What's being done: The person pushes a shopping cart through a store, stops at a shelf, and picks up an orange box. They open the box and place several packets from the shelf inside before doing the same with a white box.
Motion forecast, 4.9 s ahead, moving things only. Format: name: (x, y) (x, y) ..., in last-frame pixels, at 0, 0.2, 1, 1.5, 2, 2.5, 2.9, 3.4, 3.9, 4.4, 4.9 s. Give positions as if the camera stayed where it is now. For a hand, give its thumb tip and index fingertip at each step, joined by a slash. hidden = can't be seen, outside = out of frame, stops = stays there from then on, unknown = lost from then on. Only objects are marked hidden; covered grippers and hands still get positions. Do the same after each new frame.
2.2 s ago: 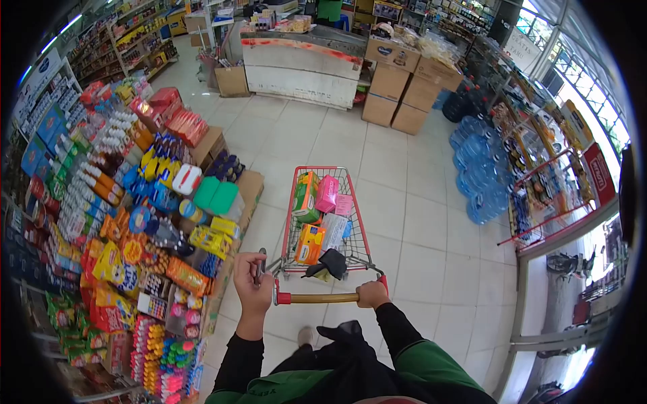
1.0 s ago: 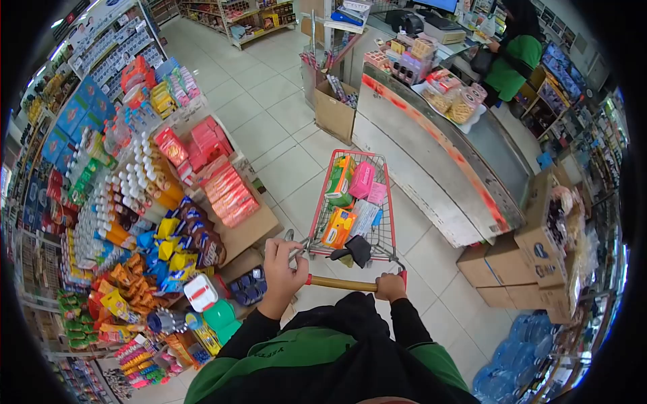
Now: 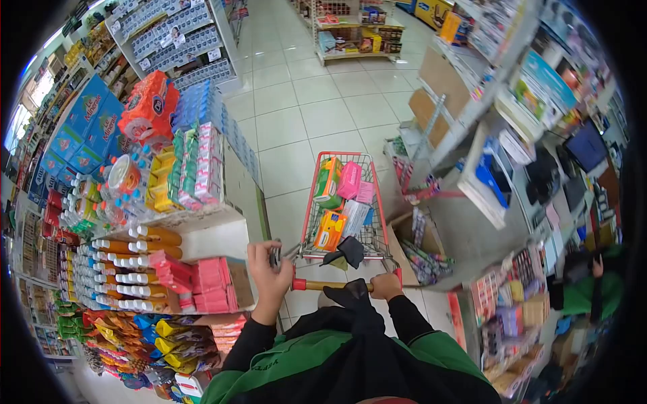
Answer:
red wire shopping cart: (344, 212) (344, 180) (365, 109) (390, 88) (410, 85) (434, 89) (451, 93) (462, 90) stops
pink medicine box: (350, 180) (350, 180) (350, 180) (350, 180) (427, 73) (435, 56) (456, 50) (479, 45) stops
left hand: (280, 261)/(276, 248) (282, 168)/(281, 156) (322, 32)/(323, 29) (365, 24)/(365, 24) (392, 21)/(389, 23) (424, 25)/(423, 26) (442, 30)/(441, 32) (469, 37)/(474, 41) (478, 40)/(490, 44) (477, 41)/(488, 47) (475, 40)/(486, 49)
right hand: (374, 291)/(376, 287) (371, 238)/(374, 235) (354, 108)/(358, 112) (394, 64)/(398, 71) (423, 70)/(427, 80) (431, 53)/(434, 61) (451, 46)/(456, 54) (471, 40)/(478, 49) stops

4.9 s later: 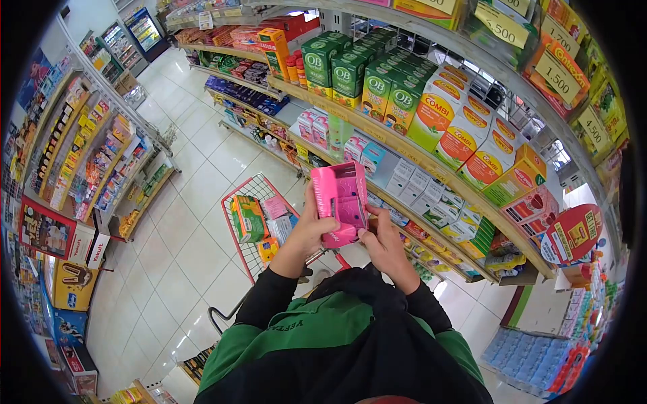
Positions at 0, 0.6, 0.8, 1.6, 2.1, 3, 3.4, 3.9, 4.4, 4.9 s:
pink medicine box: (340, 204) (332, 220) (318, 216) (279, 204) (282, 204) (283, 210) (272, 212) (278, 213) (262, 207) (273, 216)
pink medicine packet: hidden hidden hidden (365, 22) outside outside outside outside outside outside
left hand: (337, 223)/(320, 176) (336, 236)/(321, 187) (326, 232)/(316, 182) (293, 212)/(297, 203) (290, 216)/(297, 206) (288, 220)/(298, 207) (279, 222)/(288, 208) (283, 220)/(293, 207) (267, 221)/(277, 202) (276, 233)/(285, 199)
right hand: (362, 231)/(369, 208) (350, 246)/(349, 220) (343, 242)/(341, 214) (396, 31)/(394, 20) outside outside outside outside (315, 135)/(299, 96) (309, 231)/(315, 195)

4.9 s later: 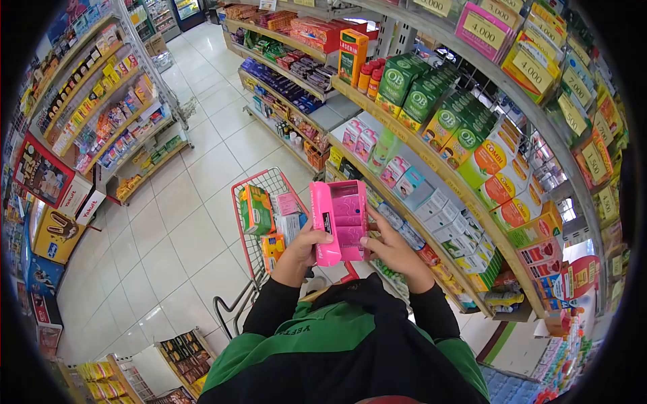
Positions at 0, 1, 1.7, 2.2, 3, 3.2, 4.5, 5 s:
pink medicine box: (340, 221) (345, 224) (339, 234) (294, 244) stops
orange Decolgen box with white inside: (273, 250) (273, 250) (273, 250) (273, 250) (273, 253) (272, 249) (465, 259) (463, 264)
left hand: (330, 238)/(339, 204) (343, 216)/(324, 204) (333, 221)/(329, 220) (295, 237)/(278, 237) (275, 259)/(267, 251) (277, 254)/(263, 250) (437, 250)/(417, 222) (433, 268)/(413, 225)
right hand: (361, 241)/(368, 207) (352, 249)/(363, 218) (367, 239)/(369, 230) (388, 261)/(390, 257) (382, 275)/(384, 268) (382, 274)/(385, 268) (444, 288)/(468, 263) (450, 287)/(464, 264)

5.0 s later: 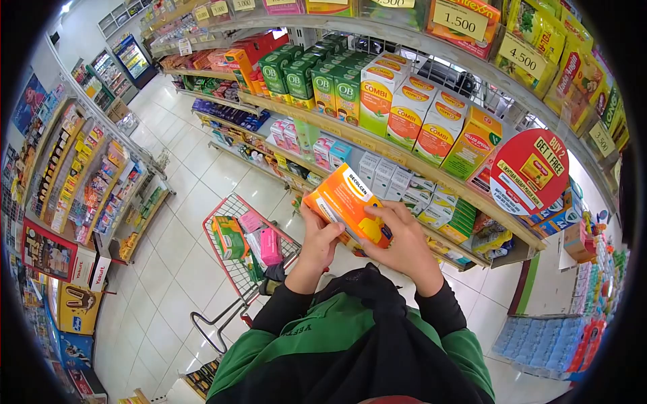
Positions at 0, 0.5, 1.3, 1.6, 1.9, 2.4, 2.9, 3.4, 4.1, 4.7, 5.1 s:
orange Decolgen box with white inside: (350, 209) (342, 210) (352, 208) (346, 205) (333, 197) (330, 197) (312, 201) (305, 200) (305, 199) (285, 140) (305, 167)
left hand: (342, 225)/(318, 191) (331, 225)/(316, 191) (337, 217)/(325, 191) (329, 208)/(324, 187) (316, 198)/(313, 177) (313, 197)/(314, 177) (296, 201)/(291, 184) (289, 199)/(286, 185) (289, 198)/(285, 182) (284, 161)/(268, 145) (295, 184)/(282, 158)
right hand: (365, 240)/(371, 211) (369, 223)/(368, 195) (374, 207)/(369, 198) (429, 218)/(413, 191) outside outside outside outside outside (289, 183)/(282, 177) (325, 149)/(322, 145)

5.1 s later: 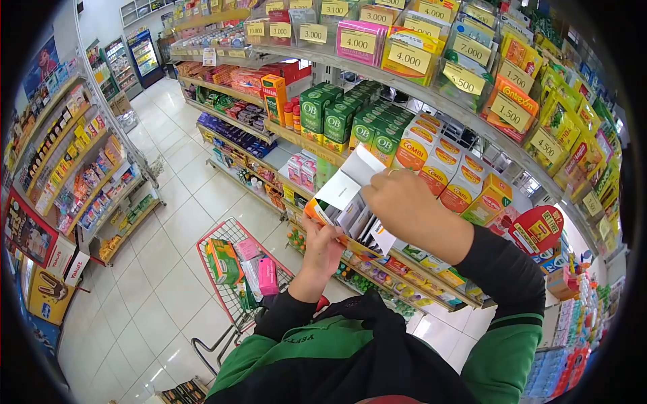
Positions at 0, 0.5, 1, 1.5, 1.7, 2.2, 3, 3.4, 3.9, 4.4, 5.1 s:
orange Decolgen box with white inside: (349, 214) (351, 225) (342, 215) (339, 212) (335, 214) (320, 216) (322, 221) (323, 221) (327, 221) (335, 223) (338, 216)
orange and white Decolgen packet: hidden hidden (361, 219) (359, 165) outside (437, 2) (428, 22) (424, 28) stops
left hand: (338, 230)/(321, 201) (340, 231)/(325, 205) (338, 230)/(307, 212) (330, 220)/(306, 210) (323, 223)/(306, 213) (303, 226)/(296, 214) (305, 229)/(300, 215) (306, 229)/(303, 215) (311, 229)/(306, 221) (317, 230)/(313, 215) (321, 226)/(317, 210)
right hand: (378, 203)/(375, 199) (365, 220)/(365, 219) (368, 221)/(360, 213) (373, 158)/(372, 136) outside outside (433, 14)/(424, 5) (428, 14)/(435, 17) (423, 18)/(432, 16) (438, 32)/(435, 27) (352, 217)/(349, 208)

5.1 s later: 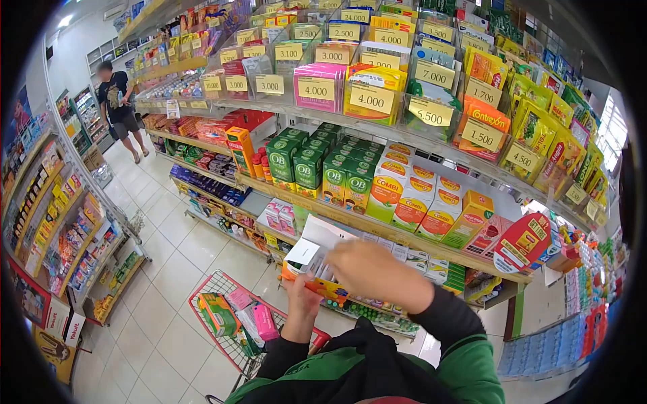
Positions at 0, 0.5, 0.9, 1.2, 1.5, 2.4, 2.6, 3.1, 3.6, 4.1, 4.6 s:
orange Decolgen box with white inside: (323, 265) (345, 264) (342, 259) (341, 259) (339, 258) (325, 249) (318, 247) (309, 250) (309, 252) (299, 259) (305, 257)
orange and white Decolgen packet: hidden hidden hidden (349, 277) (360, 269) (342, 223) (387, 41) (392, 34) (392, 35) (386, 31) (384, 50)
left hand: (309, 275)/(302, 258) (331, 286)/(311, 258) (330, 282)/(309, 254) (325, 281)/(309, 250) (334, 277)/(306, 250) (318, 262)/(296, 249) (308, 259)/(290, 251) (296, 260)/(279, 252) (294, 264)/(281, 256) (285, 271)/(269, 263) (287, 270)/(275, 260)
right hand: (338, 268)/(333, 259) (360, 281)/(362, 272) (362, 270)/(355, 260) (359, 278)/(354, 271) (359, 265)/(363, 252) (355, 233)/(350, 219) (411, 58)/(413, 45) (391, 17)/(384, 6) (393, 22)/(384, 11) (385, 18)/(375, 12) (388, 40)/(379, 28)

